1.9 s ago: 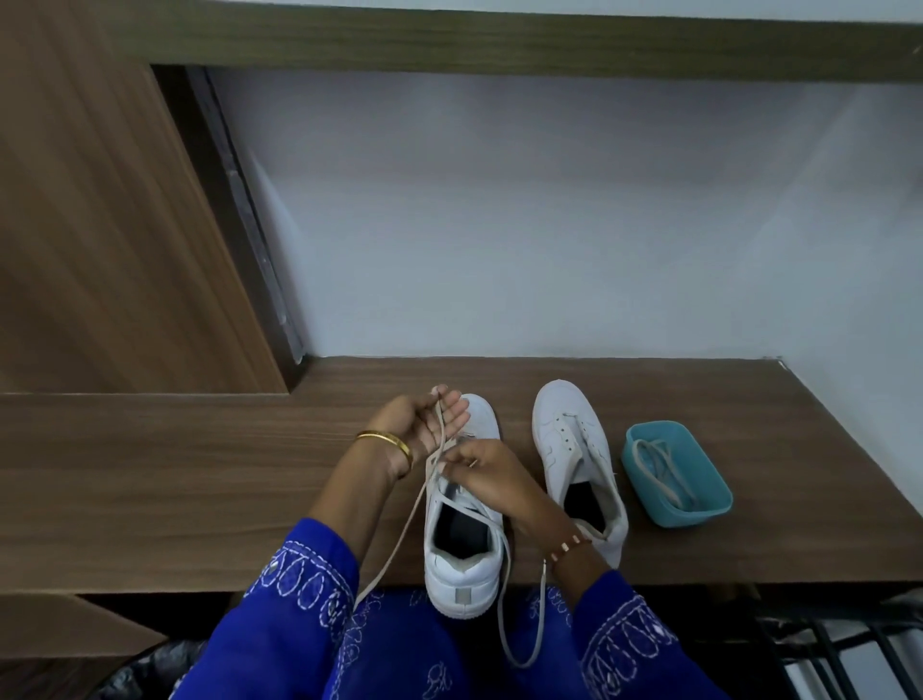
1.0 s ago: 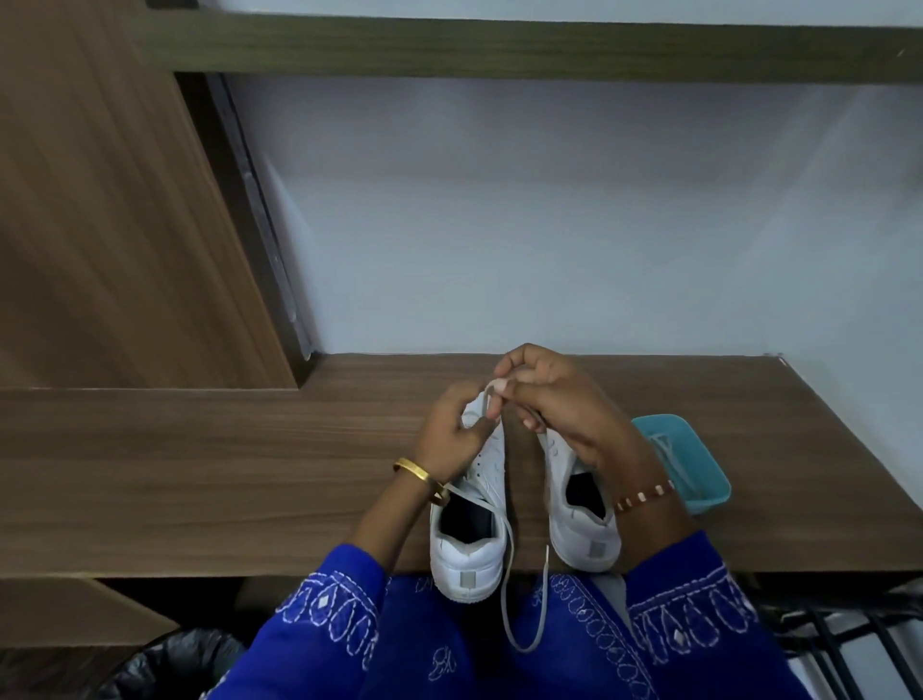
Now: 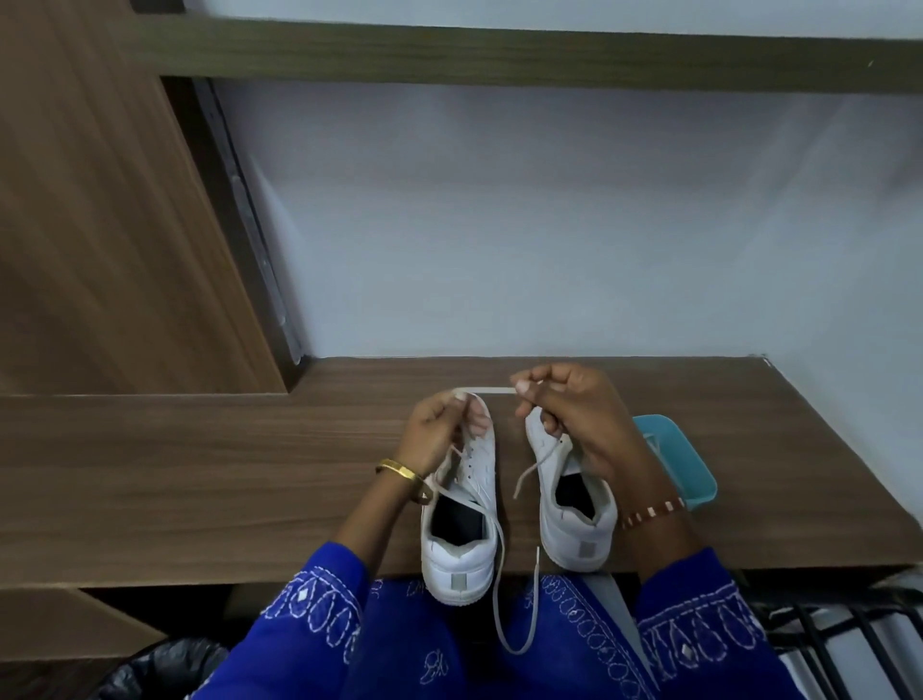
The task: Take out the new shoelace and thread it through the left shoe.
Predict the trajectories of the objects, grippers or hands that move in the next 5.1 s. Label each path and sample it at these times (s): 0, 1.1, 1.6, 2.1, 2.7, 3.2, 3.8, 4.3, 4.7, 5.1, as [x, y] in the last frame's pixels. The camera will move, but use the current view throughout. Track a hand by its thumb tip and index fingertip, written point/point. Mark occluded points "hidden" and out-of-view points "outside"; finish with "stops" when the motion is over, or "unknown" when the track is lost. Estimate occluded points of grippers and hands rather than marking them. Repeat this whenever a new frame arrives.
off-white shoelace: [487, 391] [477, 410] [470, 441] [478, 446] [459, 428] [474, 439] [479, 446] stops
left hand: [460, 394]/[479, 417] [457, 481]/[458, 474] [459, 455]/[463, 440] [475, 438]/[482, 442] [450, 421]/[456, 430] [453, 425]/[449, 433] [470, 428]/[465, 437] [467, 446]/[465, 467] [472, 440]/[476, 446] [465, 441]/[470, 435]
right hand: [517, 386]/[512, 382] [501, 428]/[498, 430] [492, 449]/[487, 449] [480, 445]/[496, 427] [463, 486]/[464, 457] [500, 465]/[490, 452] [508, 470]/[499, 474] [507, 469]/[500, 470] [506, 469]/[499, 471] [492, 438]/[487, 443]

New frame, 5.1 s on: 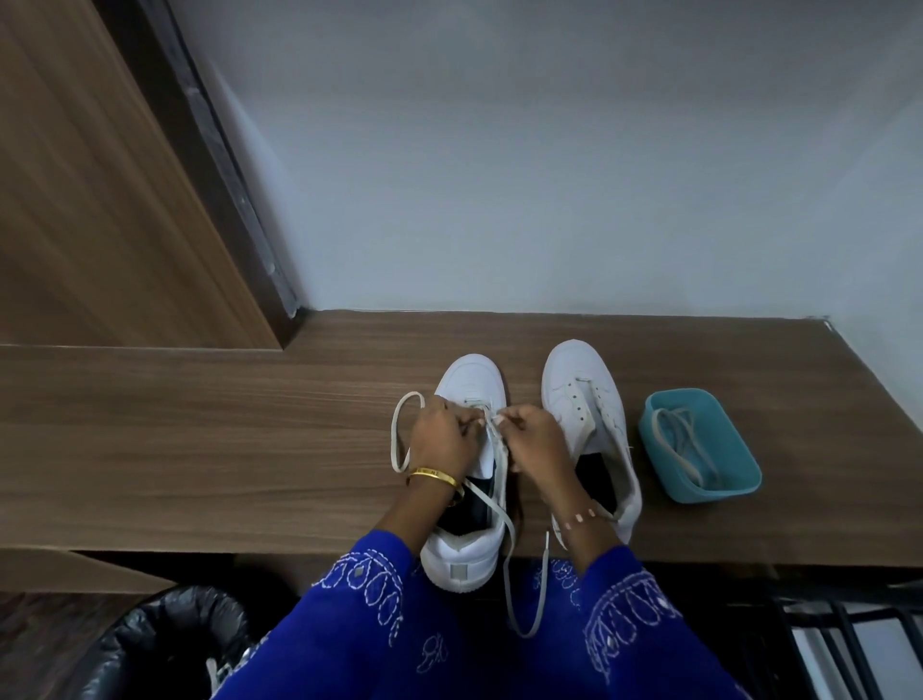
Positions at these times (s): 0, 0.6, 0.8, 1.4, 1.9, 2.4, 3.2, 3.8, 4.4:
off-white shoelace: [489, 420] [522, 408] [512, 447] [509, 413] [491, 450] [506, 468] [502, 496] [498, 502] [492, 505]
left hand: [472, 414]/[477, 407] [450, 448]/[441, 425] [451, 449]/[448, 422] [432, 456]/[448, 421] [435, 455]/[450, 423] [438, 456]/[449, 422] [426, 449]/[435, 429] [418, 463]/[421, 450] [419, 464]/[422, 439]
right hand: [502, 411]/[497, 416] [609, 319]/[603, 323] [508, 396]/[499, 403] [554, 359]/[546, 386] [501, 423]/[499, 426] [539, 369]/[522, 400] [507, 440]/[507, 453] [505, 463]/[508, 484] [505, 459]/[507, 477]

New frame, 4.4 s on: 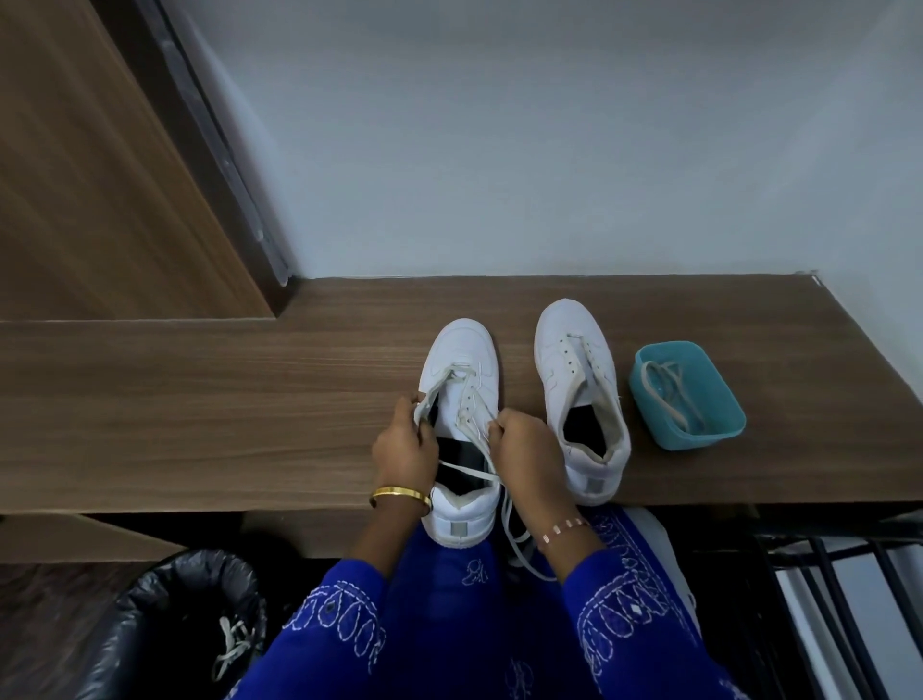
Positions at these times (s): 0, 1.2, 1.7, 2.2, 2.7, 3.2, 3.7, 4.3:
off-white shoelace: [487, 456] [499, 379] [465, 388] [460, 355] [469, 381] [444, 383] [440, 388] [438, 392]
left hand: [415, 419]/[418, 396] [496, 394]/[511, 410] [446, 320]/[464, 322] [387, 295]/[397, 290] [435, 386]/[440, 383] [436, 393]/[440, 382] [427, 400]/[438, 416] [433, 392]/[438, 388]
right hand: [499, 412]/[501, 430] [489, 305]/[466, 294] [486, 390]/[482, 414] [539, 360]/[543, 381] [517, 323]/[505, 320] [475, 392]/[461, 388] [453, 391]/[446, 394] [452, 395]/[446, 386]

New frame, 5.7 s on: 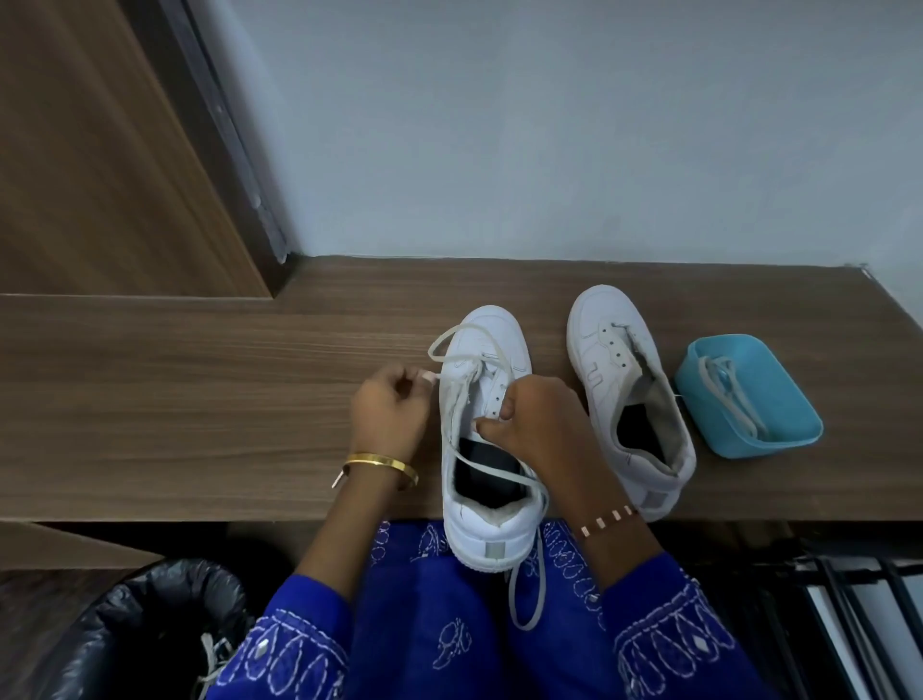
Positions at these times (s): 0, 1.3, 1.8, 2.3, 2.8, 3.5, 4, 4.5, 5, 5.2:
off-white shoelace: [450, 375] [430, 378] [459, 390] [451, 401] [460, 390] [457, 379] [458, 397] [464, 399] [469, 397] [467, 359]
left hand: [424, 373]/[428, 387] [329, 359]/[349, 377] [451, 380]/[454, 377] [445, 392]/[443, 404] [454, 379]/[458, 402] [433, 370]/[432, 392] [420, 341]/[440, 347] [422, 346]/[441, 333] [401, 337]/[411, 340] [396, 336]/[421, 326]
right hand: [476, 411]/[511, 423] [482, 413]/[520, 425] [481, 414]/[515, 426] [479, 411]/[519, 422] [482, 411]/[522, 425] [486, 411]/[528, 431] [488, 402]/[497, 394] [490, 391]/[482, 360] [462, 432]/[486, 433] [467, 350]/[474, 369]

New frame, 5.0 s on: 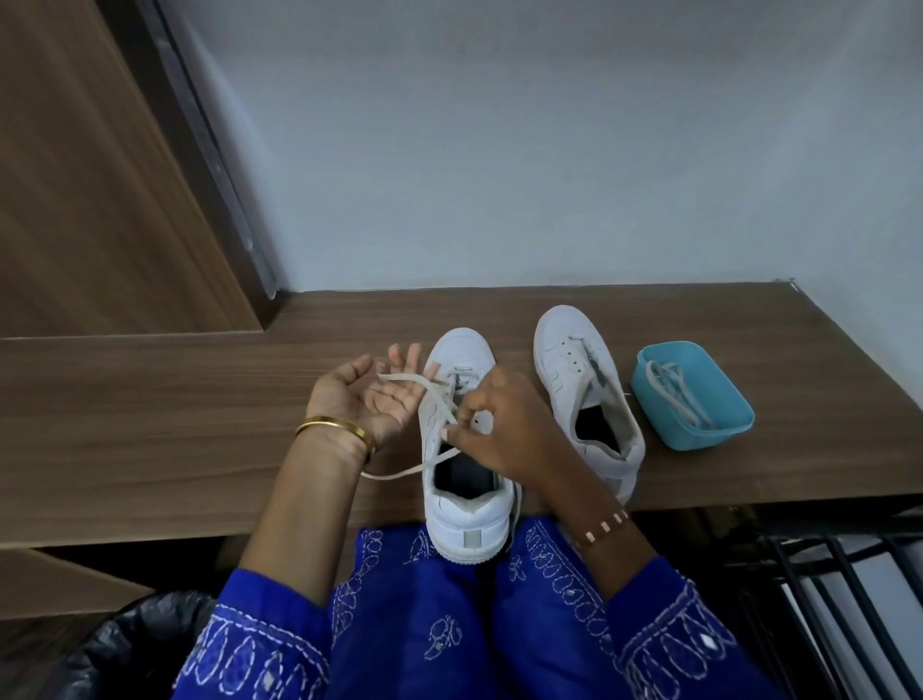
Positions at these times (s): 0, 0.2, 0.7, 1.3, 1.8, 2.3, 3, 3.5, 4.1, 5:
off-white shoelace: [441, 400] [434, 361] [476, 316] [430, 338] [467, 357] [458, 364] [470, 364] [445, 389] [461, 386] [472, 396]
left hand: [381, 352]/[389, 352] [377, 352]/[398, 340] [476, 361]/[502, 356] [376, 289]/[388, 274] [427, 418]/[425, 409] [415, 398]/[411, 357] [457, 367]/[468, 355] [451, 380]/[450, 380] [461, 376]/[452, 385] [469, 394]/[473, 403]
right hand: [437, 430]/[458, 431] [434, 353]/[441, 369] [453, 246]/[435, 231] [435, 372]/[438, 383] [499, 337]/[484, 313] [518, 360]/[491, 353] [491, 346]/[489, 342] [476, 429]/[478, 396] [501, 419]/[497, 419] [500, 420]/[495, 419]

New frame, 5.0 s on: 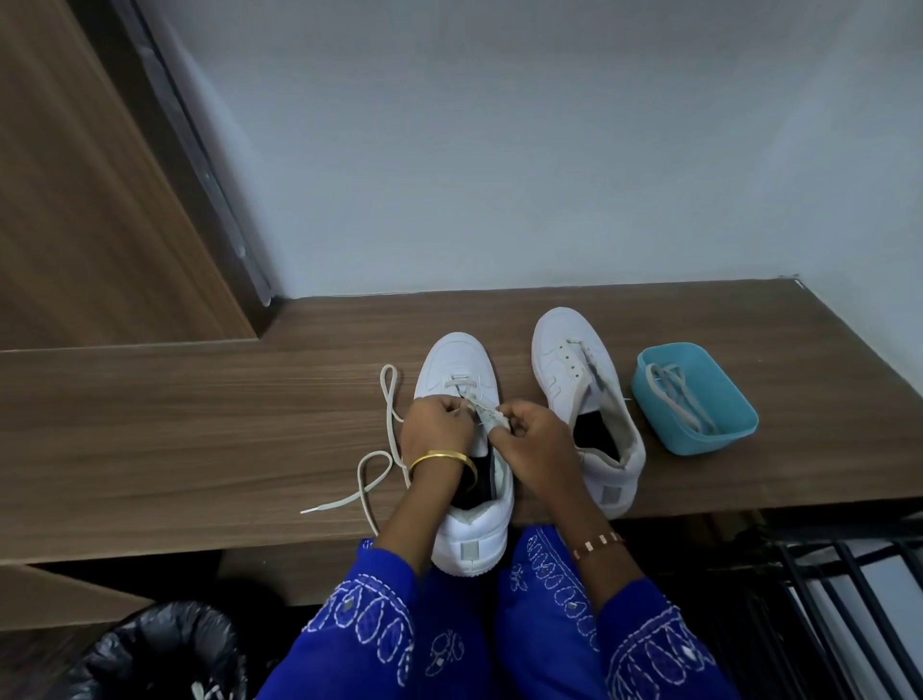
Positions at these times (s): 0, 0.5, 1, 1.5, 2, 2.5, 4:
off-white shoelace: [467, 403] [477, 404] [462, 400] [479, 403] [488, 390] [457, 401] [465, 402]
left hand: [464, 401]/[469, 410] [453, 408]/[460, 404] [466, 435]/[446, 420] [444, 435]/[442, 415] [431, 430]/[438, 404] [428, 429]/[437, 406] [430, 434]/[426, 408]
right hand: [495, 428]/[490, 427] [495, 397]/[489, 397] [514, 362]/[504, 363] [489, 356]/[481, 362] [562, 306]/[547, 328] [484, 405]/[478, 396] [496, 401]/[488, 382]

